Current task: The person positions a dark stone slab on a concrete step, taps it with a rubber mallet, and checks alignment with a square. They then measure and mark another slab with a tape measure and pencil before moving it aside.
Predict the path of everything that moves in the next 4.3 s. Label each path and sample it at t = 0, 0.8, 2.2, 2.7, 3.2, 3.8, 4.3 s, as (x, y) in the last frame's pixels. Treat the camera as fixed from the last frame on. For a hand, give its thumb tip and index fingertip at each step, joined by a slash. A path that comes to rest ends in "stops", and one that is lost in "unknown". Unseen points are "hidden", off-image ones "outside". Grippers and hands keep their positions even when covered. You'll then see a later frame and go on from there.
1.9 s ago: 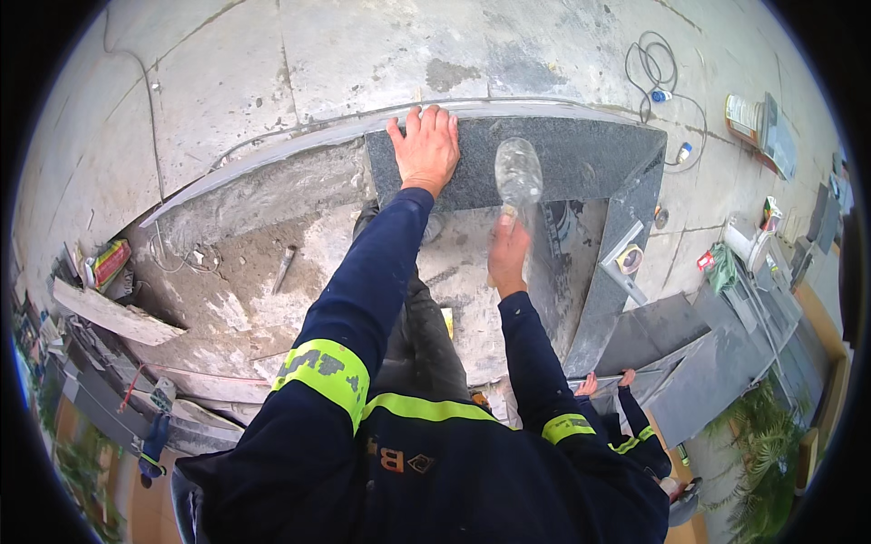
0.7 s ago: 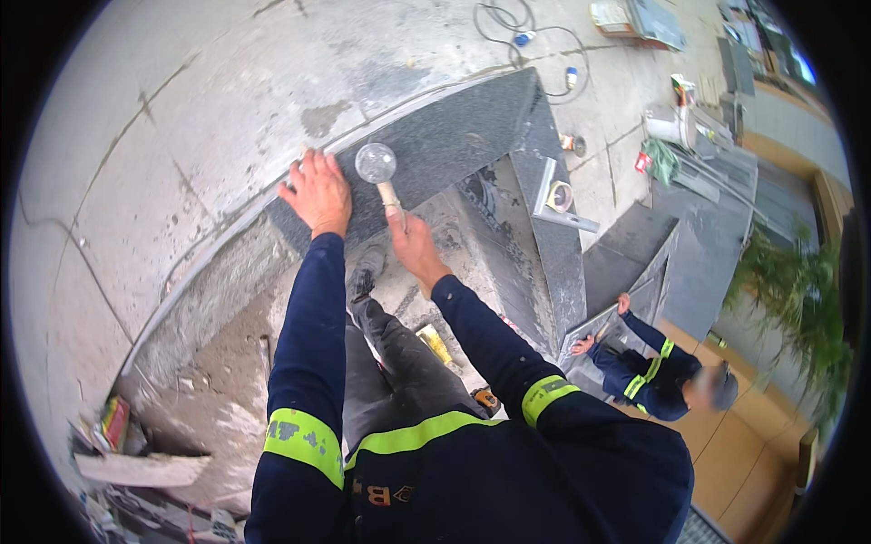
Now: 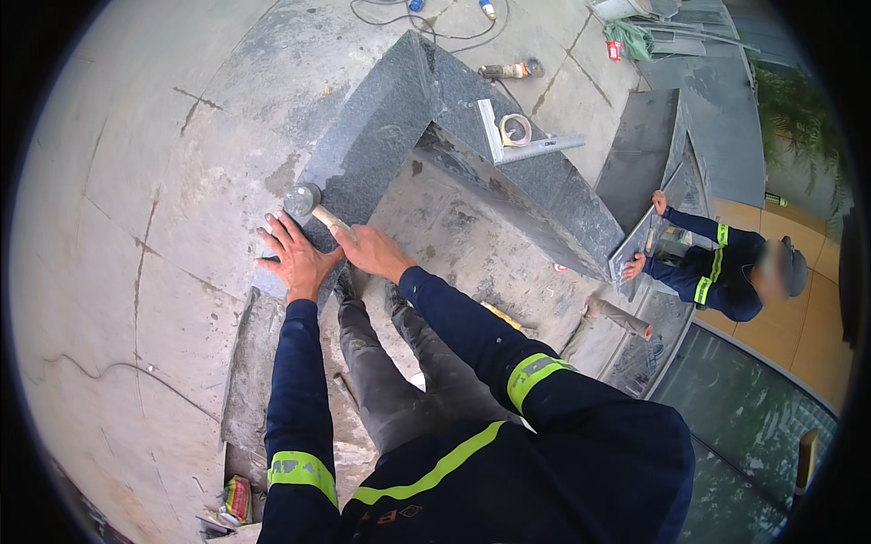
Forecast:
rubber mallet with wooden handle: (318, 212) (332, 200) (379, 194) (382, 198) (377, 203) (375, 177) (382, 173)
left hand: (339, 246)/(278, 213) (347, 247)/(277, 206) (352, 237)/(302, 175) (355, 224)/(304, 161) (347, 238)/(293, 176) (350, 205)/(315, 132) (352, 207)/(316, 135)
right hand: (336, 230)/(354, 242) (348, 221)/(364, 227) (390, 225)/(403, 234) (391, 223)/(403, 230) (387, 225)/(402, 238) (385, 203)/(398, 216) (390, 201)/(403, 219)

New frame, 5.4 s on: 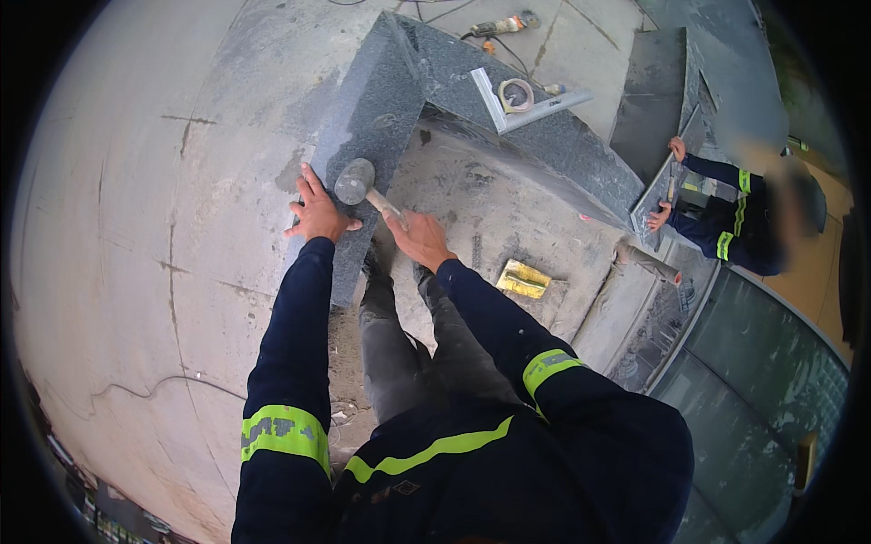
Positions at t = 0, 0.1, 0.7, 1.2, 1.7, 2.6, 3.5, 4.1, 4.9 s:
rubber mallet with wooden handle: (370, 193) (371, 187) (607, 149) (607, 141) (551, 174) (551, 174) (551, 174) (551, 174) (606, 143)
left hand: (356, 225)/(304, 164) (355, 224)/(302, 163) (382, 199)/(331, 137) (373, 191)/(324, 127) (365, 188)/(318, 125) (352, 187)/(307, 129) (363, 176)/(314, 118) (370, 179)/(323, 119) (412, 103)/(343, 59)
right hand: (387, 214)/(406, 227) (392, 211)/(408, 225) (603, 149)/(603, 166) (585, 111)/(603, 109) (420, 97)/(425, 62) (384, 19)/outside outside (412, 29)/outside (596, 142)/(612, 146)

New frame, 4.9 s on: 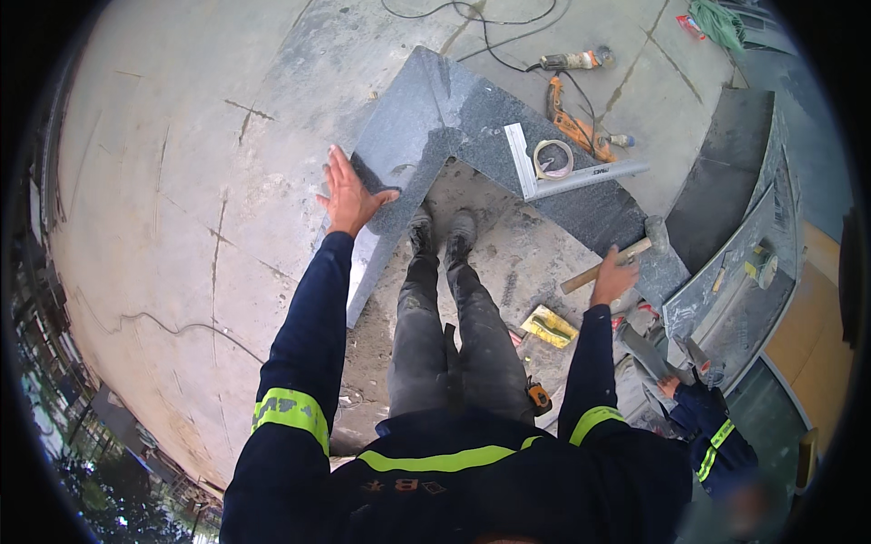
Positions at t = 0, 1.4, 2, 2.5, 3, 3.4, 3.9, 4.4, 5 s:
rubber mallet with wooden handle: (631, 250) (386, 82) (380, 80) (577, 170) (629, 238) (614, 237) stops
left hand: (399, 196)/(334, 146) (397, 130)/(364, 101) (394, 145)/(346, 103) (430, 152)/(365, 101) (426, 159)/(362, 110) (405, 154)/(348, 109) (387, 148)/(335, 105) (394, 153)/(341, 110) (406, 165)/(348, 119)
right hand: (615, 252)/(634, 258) (383, 77)/(401, 80) (378, 83)/(395, 87) (569, 170)/(579, 179) (626, 226)/(634, 240) (427, 120)/(450, 60) (394, 32)/outside (396, 66)/(408, 15) (422, 114)/(435, 56)

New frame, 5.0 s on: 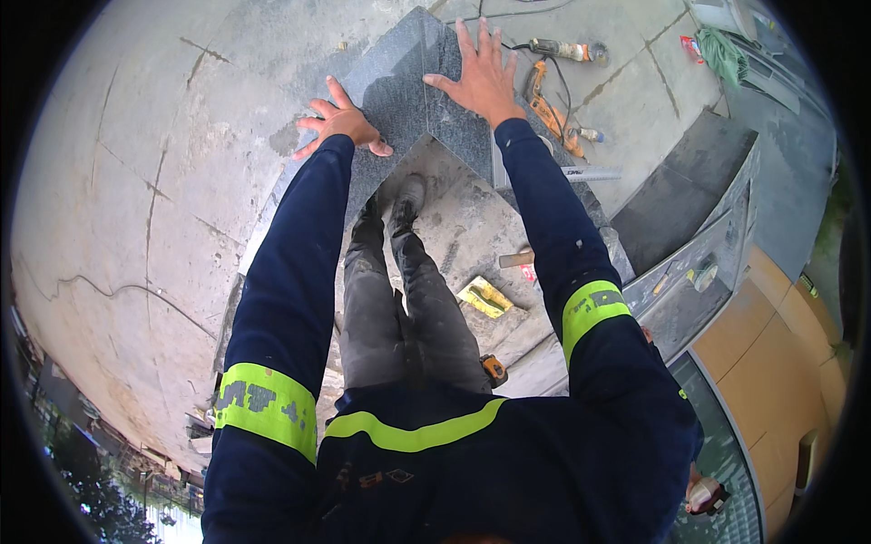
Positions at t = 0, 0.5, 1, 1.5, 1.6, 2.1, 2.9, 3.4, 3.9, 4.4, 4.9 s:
rubber mallet with wooden handle: (523, 258) (523, 258) (523, 258) (523, 258) (523, 258) (523, 258) (590, 257) (424, 260) (342, 223) (348, 223) (347, 213)
left hand: (388, 146)/(326, 80) (387, 147)/(327, 80) (400, 148)/(340, 78) (392, 147)/(332, 76) (393, 149)/(333, 78) (404, 150)/(340, 78) (408, 153)/(344, 79) (351, 219)/(289, 144) (324, 250)/(265, 178) stops
right hand: (421, 90)/(455, 27) (430, 153)/(462, 100) (454, 169)/(449, 131) (458, 165)/(451, 123) (457, 177)/(452, 133) (434, 181)/(449, 123) (584, 251)/(578, 255) (405, 304)/(415, 298) (339, 274)/(360, 276) (348, 266)/(367, 264) (349, 261)/(367, 257)

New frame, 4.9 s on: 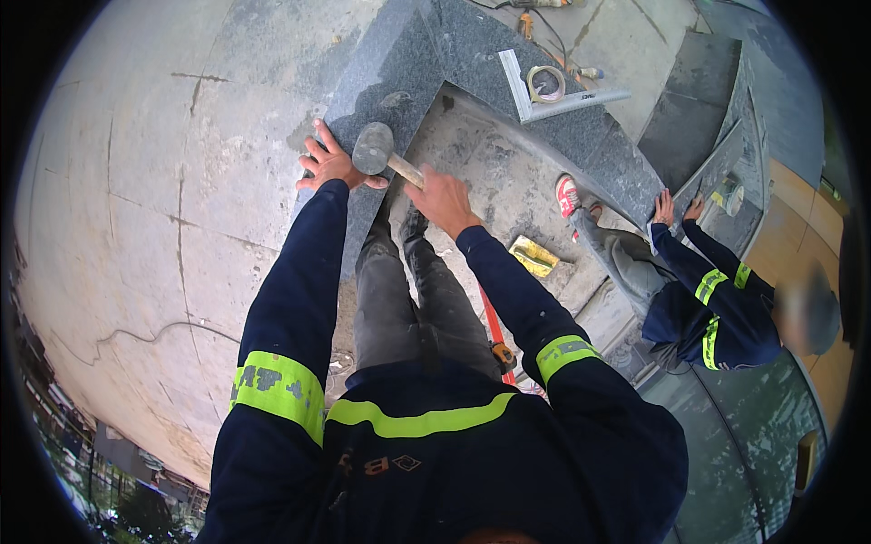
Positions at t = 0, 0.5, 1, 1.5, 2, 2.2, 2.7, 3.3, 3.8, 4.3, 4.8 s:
rubber mallet with wooden handle: (392, 160) (398, 151) (614, 173) (600, 170) stops
left hand: (383, 182)/(314, 123) (389, 183)/(321, 122) (396, 180)/(328, 119) (387, 179)/(319, 119) (374, 174)/(308, 116) (370, 170)/(303, 113) (359, 164)/(293, 109) (362, 179)/(293, 119) (573, 368)/(572, 341) (453, 394)/(476, 380) (309, 431)/(315, 415)
right hand: (409, 186)/(426, 181) (423, 184)/(440, 181) (607, 160)/(607, 175) (484, 90)/(498, 99) (427, 65)/(454, 68) (410, 36)/(443, 35) outside (425, 127)/(434, 120) (559, 339)/(545, 326) (472, 420)/(460, 393) (323, 474)/(312, 459)

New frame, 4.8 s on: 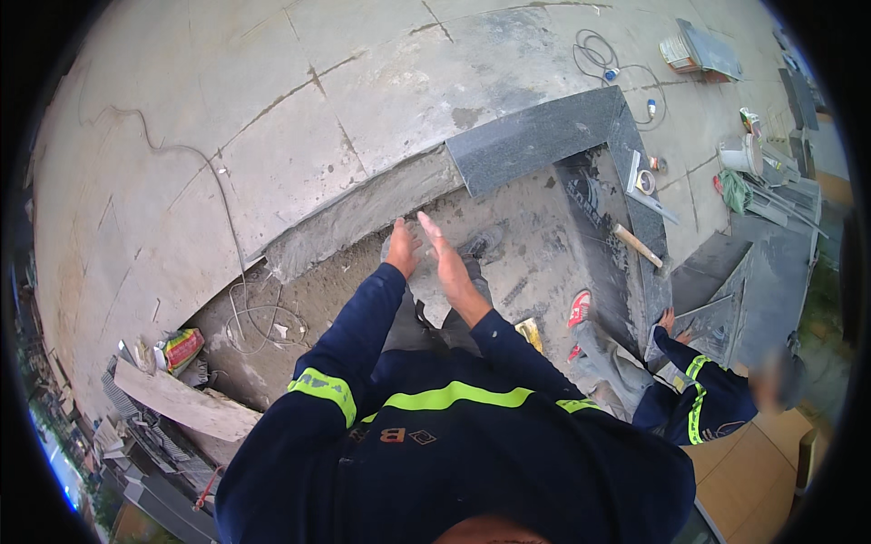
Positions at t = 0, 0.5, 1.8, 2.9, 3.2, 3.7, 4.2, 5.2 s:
metal L-shaped try square: (638, 194) (638, 194) (638, 194) (638, 194) (638, 194) (642, 193) (604, 202) (547, 159)
left hand: (411, 216)/(425, 215) (330, 247)/(342, 239) (432, 284)/(441, 295) (564, 252)/(558, 232) (654, 226)/(648, 217) (699, 193)/(689, 183) (704, 137)/(696, 145) (598, 147)/(598, 146)
right hand: (436, 235)/(421, 220) (334, 256)/(341, 253) (430, 394)/(426, 371) (671, 240)/(671, 235) (715, 206)/(717, 200) (725, 215)/(724, 213) (722, 206)/(716, 205) (662, 183)/(659, 183)

